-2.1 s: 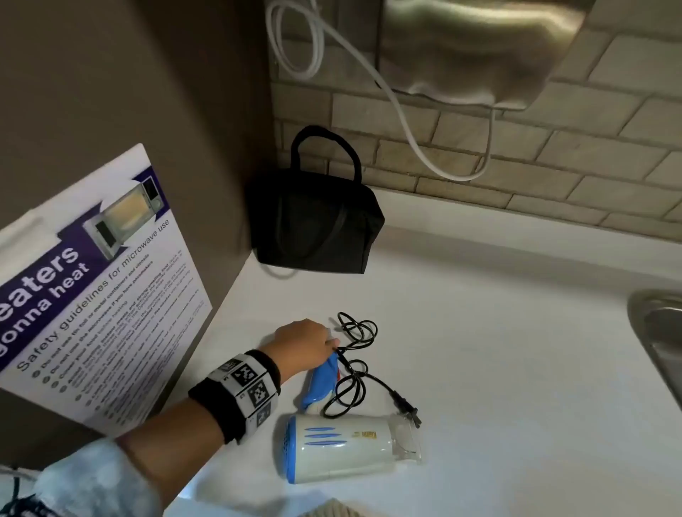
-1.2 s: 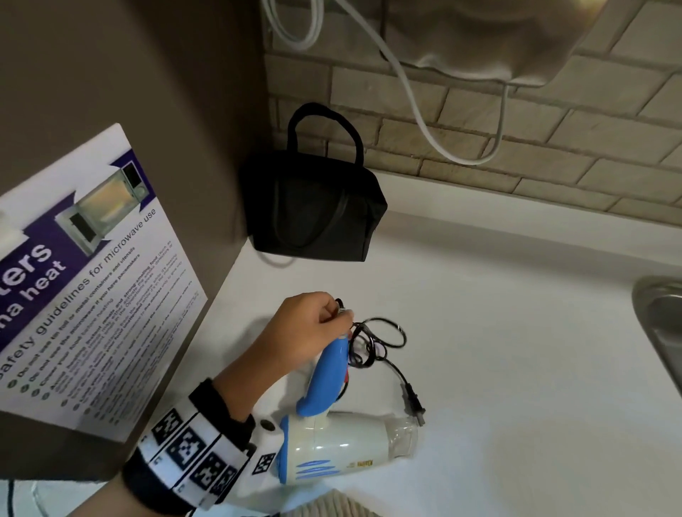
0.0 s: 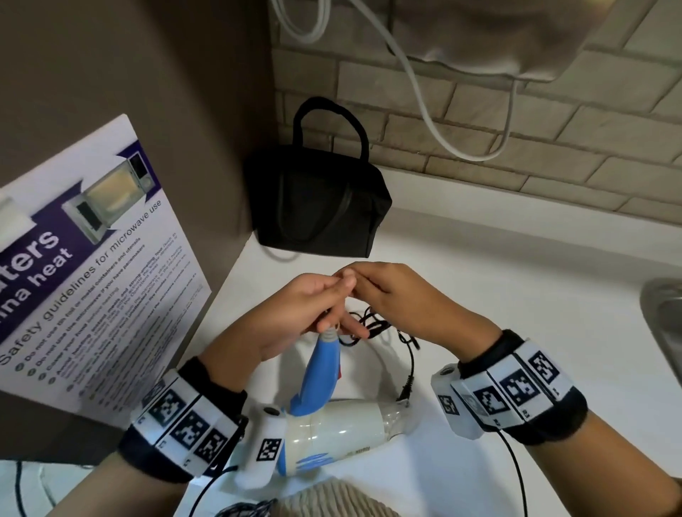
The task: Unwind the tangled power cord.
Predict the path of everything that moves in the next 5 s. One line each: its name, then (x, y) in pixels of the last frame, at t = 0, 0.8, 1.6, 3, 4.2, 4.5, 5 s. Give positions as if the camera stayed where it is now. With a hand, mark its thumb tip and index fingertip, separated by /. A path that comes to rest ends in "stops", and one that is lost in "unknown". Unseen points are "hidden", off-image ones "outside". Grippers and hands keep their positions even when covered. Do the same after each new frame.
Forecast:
white and blue hair dryer: (325, 426) (321, 426) (318, 427) (312, 416) (301, 426) (302, 421) (302, 404)
black power cord: (373, 323) (378, 314) (382, 329) (369, 349) (382, 296) (398, 316) (363, 332)
left hand: (357, 276)/(342, 323) (355, 274)/(363, 302) (324, 275)/(337, 295) (325, 269)/(337, 293) (261, 289)/(278, 288) (270, 295)/(282, 294) (349, 303)/(363, 310)
right hand: (348, 274)/(337, 291) (368, 281)/(376, 309) (379, 310)/(391, 330) (371, 290)/(377, 310) (400, 308)/(396, 321) (398, 285)/(395, 308) (356, 300)/(357, 315)

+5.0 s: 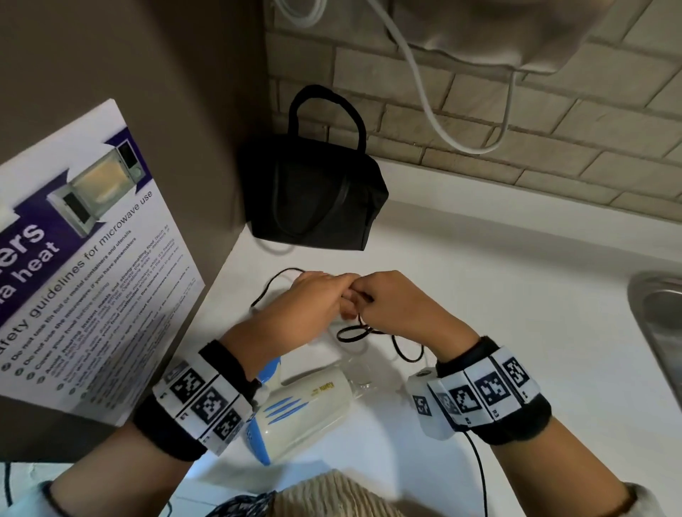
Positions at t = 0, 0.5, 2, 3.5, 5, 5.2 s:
black power cord: (360, 326) (372, 316) (367, 326) (331, 306) (348, 290) (345, 287)
left hand: (346, 297)/(361, 304) (312, 277)/(328, 290) (328, 306)/(337, 318) (314, 274)/(327, 283) (315, 252)/(324, 258) (313, 244)/(324, 249)
right hand: (354, 295)/(355, 309) (355, 275)/(366, 299) (362, 299)/(358, 315) (346, 304)/(337, 302) (360, 287)/(347, 288) (359, 296)/(352, 297)

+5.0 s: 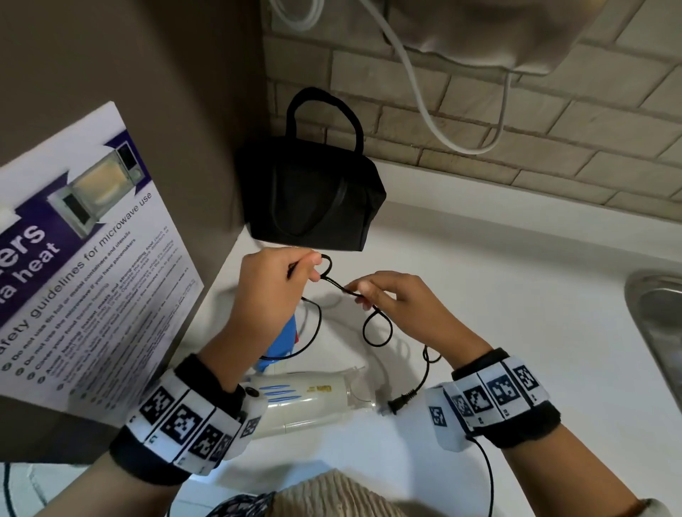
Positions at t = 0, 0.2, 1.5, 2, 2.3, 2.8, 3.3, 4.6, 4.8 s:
black power cord: (346, 290) (343, 286) (370, 323) (359, 273) (357, 267) (349, 310) (328, 271) (347, 307) (345, 300)
left hand: (314, 252)/(322, 258) (312, 244)/(322, 249) (328, 259)/(342, 286) (320, 245)/(333, 274) (295, 234)/(312, 266) (333, 250)/(349, 277) (270, 238)/(289, 265) (316, 272)/(336, 289) (304, 272)/(333, 278)
right hand: (358, 286)/(345, 288) (357, 295)/(350, 296) (372, 276)/(358, 287) (385, 287)/(380, 298) (392, 291)/(383, 301) (350, 264)/(334, 276) (369, 304)/(359, 307) (366, 267)/(352, 282) (364, 276)/(346, 287)

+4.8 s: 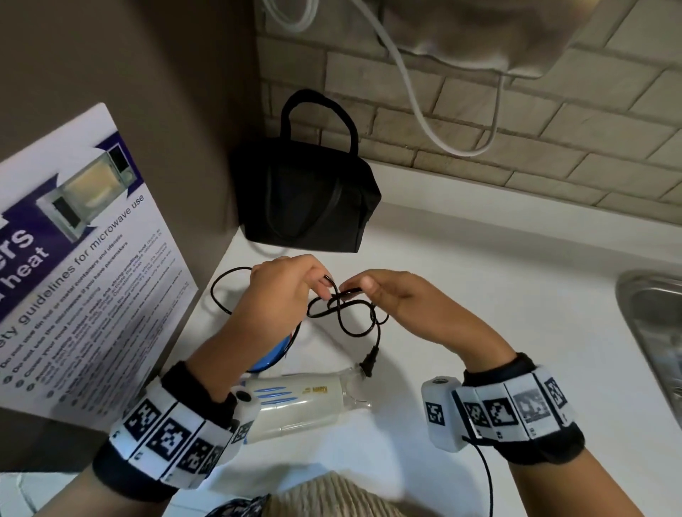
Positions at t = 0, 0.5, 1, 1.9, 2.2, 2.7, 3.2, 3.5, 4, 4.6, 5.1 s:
black power cord: (341, 303) (336, 284) (362, 258) (338, 300) (330, 257) (312, 251) (298, 251) (294, 287) (267, 275) (336, 276) (345, 283)
left hand: (300, 275)/(329, 281) (294, 261)/(313, 271) (249, 220)/(267, 238) (320, 246)/(331, 267) (311, 247)/(323, 274) (242, 205)/(264, 237) (187, 170)/(219, 209) (213, 218)/(230, 245) (344, 314)/(362, 262) (280, 280)/(311, 273) (299, 270)/(323, 272)
right hand: (360, 278)/(342, 289) (344, 290)/(338, 290) (388, 293)/(393, 300) (341, 260)/(310, 243) (356, 283)/(337, 287) (378, 307)/(362, 307) (371, 309)/(363, 315) (387, 304)/(378, 312) (381, 294)/(367, 299) (361, 286)/(363, 314) (358, 260)/(333, 280)

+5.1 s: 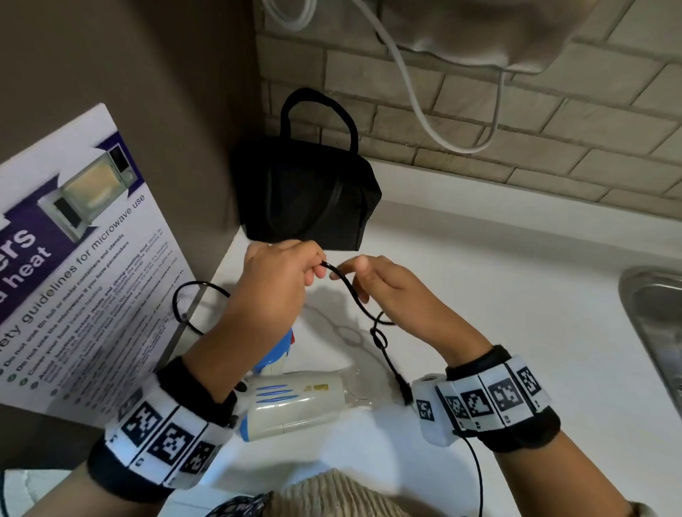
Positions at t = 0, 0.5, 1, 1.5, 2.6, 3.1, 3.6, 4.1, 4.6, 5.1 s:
black power cord: (345, 280) (327, 280) (310, 275) (300, 263) (351, 281) (343, 278) (339, 282) (338, 299) (347, 288) (359, 285)
left hand: (299, 268)/(323, 270) (282, 256)/(304, 271) (231, 247)/(255, 256) (328, 307)/(342, 313) (324, 272)/(342, 283) (318, 277)/(329, 282) (319, 272)/(330, 287) (320, 291)/(337, 297) (333, 272)/(344, 285) (358, 272)/(354, 291)
right hand: (358, 257)/(333, 278) (344, 299)/(359, 327) (379, 301)/(379, 324) (370, 300)/(366, 318) (353, 296)/(341, 290) (367, 295)/(355, 303) (376, 285)/(390, 304) (386, 282)/(381, 273) (396, 260)/(394, 252) (371, 266)/(368, 256)

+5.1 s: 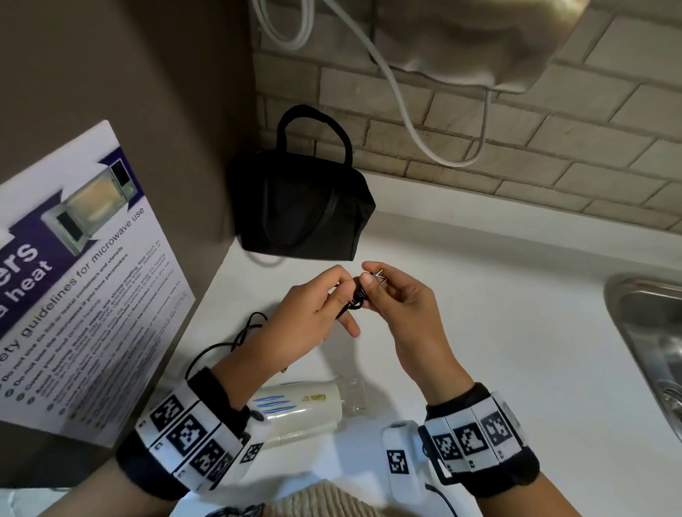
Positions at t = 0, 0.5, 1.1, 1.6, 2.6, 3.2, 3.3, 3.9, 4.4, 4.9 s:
black power cord: (356, 295) (351, 296) (347, 291) (343, 297) (344, 299) (344, 296) (342, 298) (345, 271) (335, 264) (340, 275)
left hand: (355, 282)/(351, 301) (352, 275)/(343, 290) (343, 270)/(342, 280) (340, 272)/(346, 292) (361, 306)/(358, 304) (320, 273)/(316, 292) (315, 267)/(320, 287) (311, 268)/(328, 280) (282, 237)/(300, 258) (280, 250)/(298, 264)
right hand: (367, 276)/(364, 267) (348, 295)/(358, 263) (359, 285)/(362, 266) (356, 289)/(348, 281) (374, 278)/(370, 284) (399, 293)/(391, 284) (394, 303)/(387, 294) (374, 300)/(352, 304) (396, 316)/(378, 315) (414, 321)/(402, 322)

